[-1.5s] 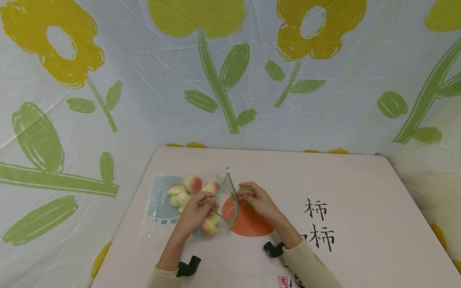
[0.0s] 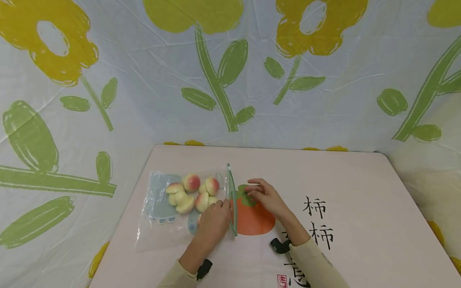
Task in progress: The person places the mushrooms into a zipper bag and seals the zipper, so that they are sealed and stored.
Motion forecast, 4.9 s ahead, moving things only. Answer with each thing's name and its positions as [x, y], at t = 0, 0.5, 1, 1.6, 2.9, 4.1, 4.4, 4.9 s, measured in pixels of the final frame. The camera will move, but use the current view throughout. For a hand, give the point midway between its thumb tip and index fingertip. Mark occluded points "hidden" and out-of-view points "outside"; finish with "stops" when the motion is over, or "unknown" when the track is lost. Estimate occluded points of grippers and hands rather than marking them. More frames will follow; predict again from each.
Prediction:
left hand: [230, 209] [223, 195] [220, 168] [228, 159] [227, 163] stops
right hand: [251, 188] [251, 186] [250, 182] [246, 176] [230, 167] [230, 171] [230, 173] [231, 177]

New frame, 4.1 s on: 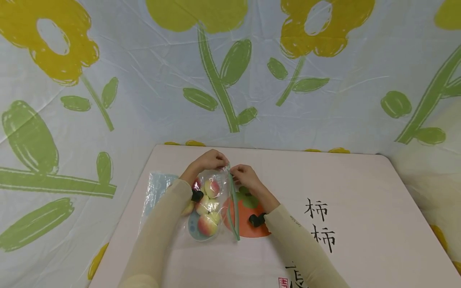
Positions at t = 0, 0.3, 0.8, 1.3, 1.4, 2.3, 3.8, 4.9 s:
right hand: [231, 172] [231, 175] [232, 178] [232, 183] [232, 184] [233, 194] [235, 213] [237, 227]

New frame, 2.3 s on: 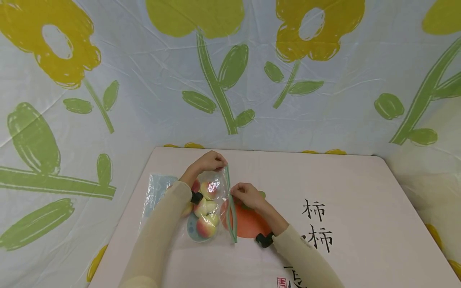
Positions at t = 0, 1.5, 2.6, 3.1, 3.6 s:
right hand: [232, 194] [234, 213] [235, 226] [238, 238] [239, 244]

